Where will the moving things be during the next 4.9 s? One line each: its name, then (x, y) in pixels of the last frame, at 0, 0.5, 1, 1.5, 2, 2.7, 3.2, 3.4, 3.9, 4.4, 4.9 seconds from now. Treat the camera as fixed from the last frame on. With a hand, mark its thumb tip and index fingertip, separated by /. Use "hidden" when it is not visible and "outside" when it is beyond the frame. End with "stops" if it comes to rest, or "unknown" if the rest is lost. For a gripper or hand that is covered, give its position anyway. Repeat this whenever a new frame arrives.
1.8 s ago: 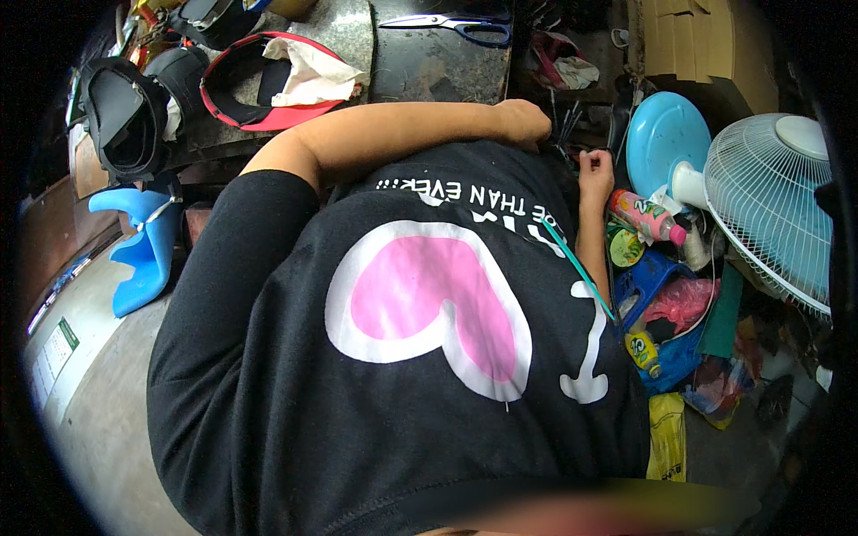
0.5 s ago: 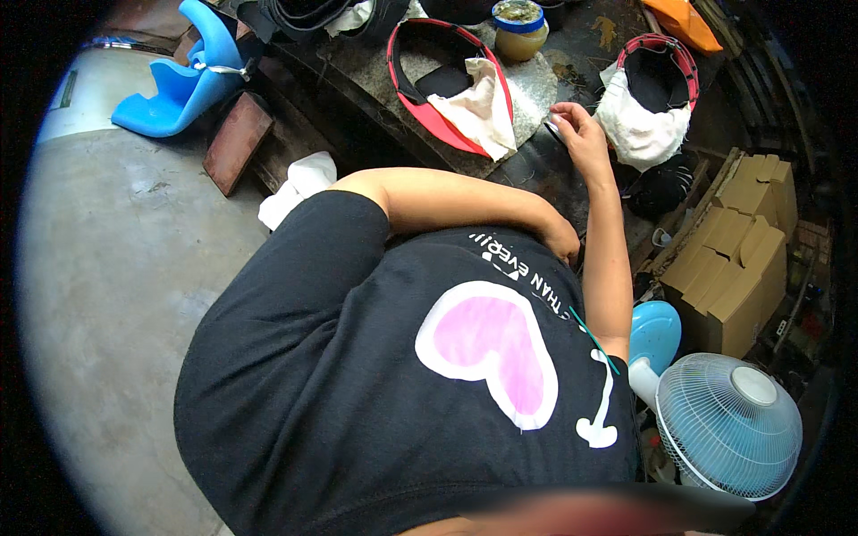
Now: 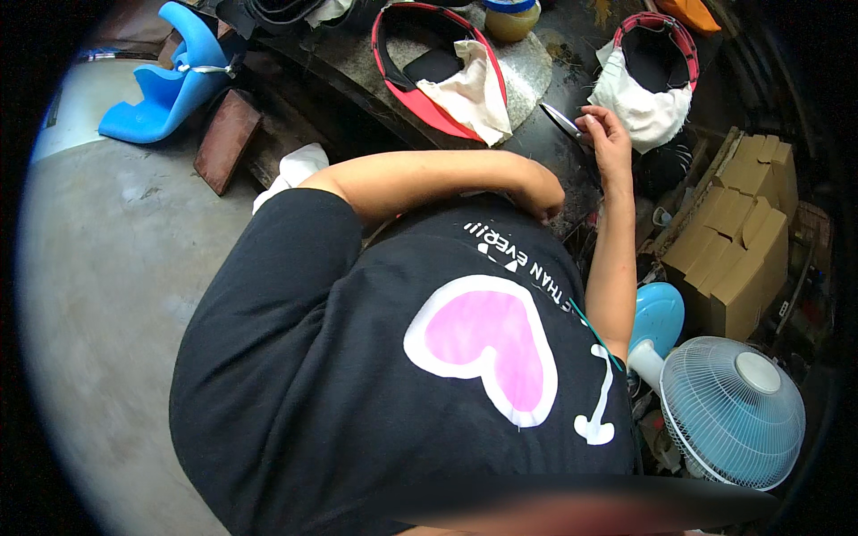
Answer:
red and black cap: (438, 72) (438, 72) (438, 72) (470, 69) (490, 75) (468, 71) (460, 72) (463, 74) (466, 78) (463, 78) (459, 80)
white cloth piece: (473, 96) (473, 96) (473, 96) (512, 128) (516, 140) (475, 141) (470, 141) (473, 138) stops
left hand: (539, 223)/(539, 216) (527, 208)/(526, 202) (515, 203)/(519, 196) (515, 148)/(519, 118) (504, 122)/(518, 96) (505, 98)/(503, 67) (501, 100)/(494, 88) (497, 91)/(489, 95) (494, 80)/(491, 69) (494, 76)/(488, 69) (478, 78)/(481, 70)
right hand: (587, 115)/(582, 109) (573, 109)/(565, 102) (537, 94)/(531, 88) (527, 85)/(538, 65) (539, 85)/(540, 71) (520, 80)/(518, 73) (510, 93)/(506, 80) (516, 84)/(510, 78) (514, 85)/(514, 85) (509, 86)/(516, 85) (498, 82)/(493, 65)

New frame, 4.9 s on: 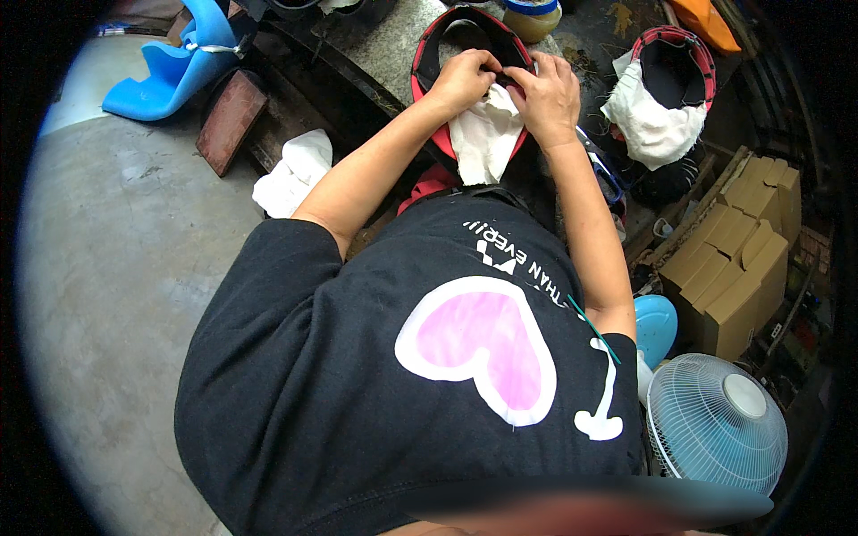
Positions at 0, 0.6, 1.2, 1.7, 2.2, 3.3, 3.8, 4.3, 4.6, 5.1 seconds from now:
red and black cap: (473, 78) (484, 78) (492, 76) (494, 76) (489, 77) (497, 79) (499, 78) (497, 78) stops
white cloth piece: (485, 135) (496, 146) (501, 143) (500, 142) (496, 145) (506, 152) (505, 151) (508, 146) (506, 146) (502, 141)
left hand: (493, 77)/(496, 70) (500, 111)/(526, 104) (517, 89)/(523, 73) (522, 88)/(520, 78) (519, 77)/(514, 74) (529, 118)/(531, 94) (529, 117)/(543, 96) (537, 87)/(536, 70) (535, 84)/(541, 76) (536, 74)/(532, 65)
right hand: (513, 84)/(510, 66) (535, 65)/(529, 54) (541, 96)/(548, 86) (540, 100)/(544, 92) (529, 95)/(539, 94) (547, 84)/(556, 89) (545, 95)/(567, 80) (540, 90)/(545, 86) stops

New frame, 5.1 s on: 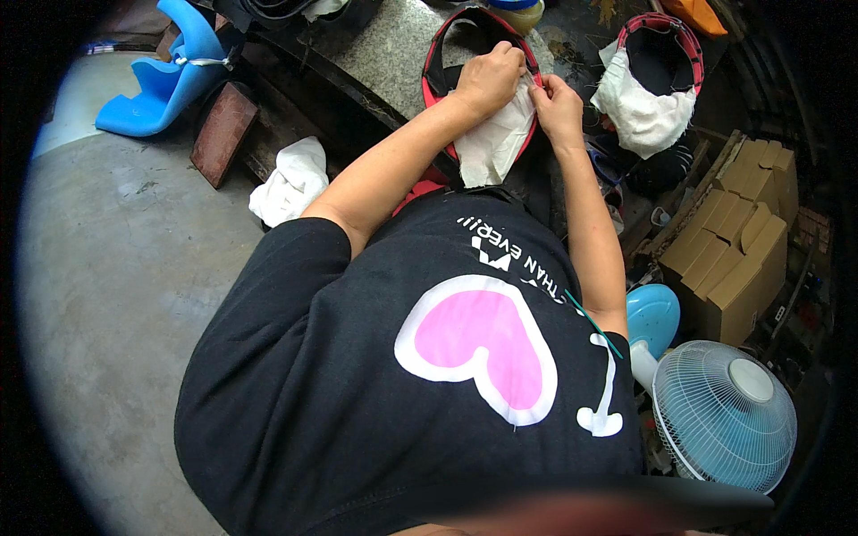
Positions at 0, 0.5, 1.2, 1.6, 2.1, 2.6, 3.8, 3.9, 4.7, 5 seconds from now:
white cloth piece: (493, 138) (491, 138) (491, 139) (490, 130) (522, 113) (519, 109) stops
left hand: (523, 69)/(518, 60) (513, 88)/(507, 58) (512, 89)/(510, 57) (484, 58)/(495, 44) (481, 97)/(486, 85) (465, 116)/(467, 110) (467, 114)/(471, 101) (464, 114)/(467, 104) (464, 111)/(455, 100) (462, 110)/(455, 104)
right hand: (527, 84)/(534, 82) (578, 116)/(578, 101) (601, 366)/(601, 370) (558, 122)/(560, 113) (574, 80)/(570, 57) (519, 107)/(507, 85) (496, 127)/(485, 113) (496, 126)/(486, 112) (486, 134)/(471, 113) (489, 130)/(480, 104)

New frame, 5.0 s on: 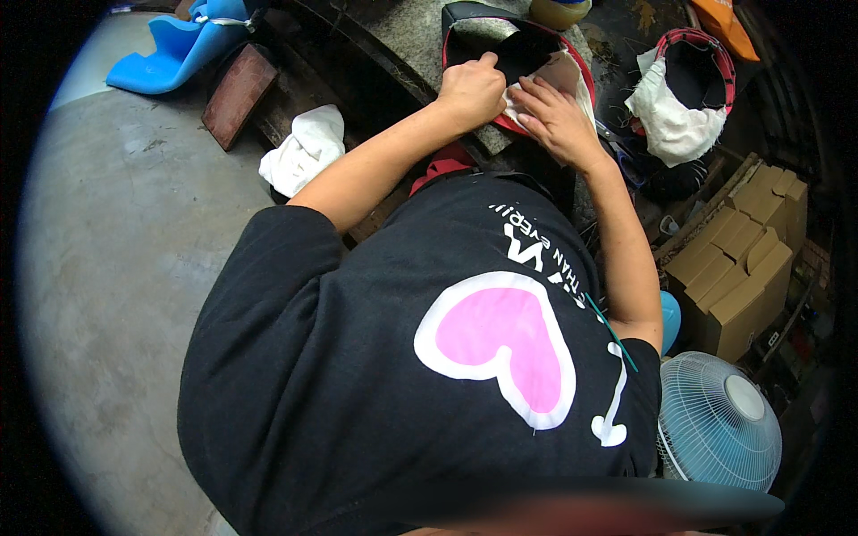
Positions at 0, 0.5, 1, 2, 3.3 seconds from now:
red and black cap: (517, 72) (513, 72) (513, 72) (506, 57) (495, 67)
white cloth piece: (552, 94) (548, 94) (548, 96) (557, 123) (533, 112)
left hand: (494, 93)/(488, 87) (491, 84)/(481, 80) (496, 87)/(487, 83) (538, 108)/(539, 89) (554, 226)/(542, 209)
right hand: (520, 117)/(513, 90) (516, 122)/(510, 88) (520, 120)/(511, 87) (571, 75)/(582, 65) (609, 280)/(616, 265)

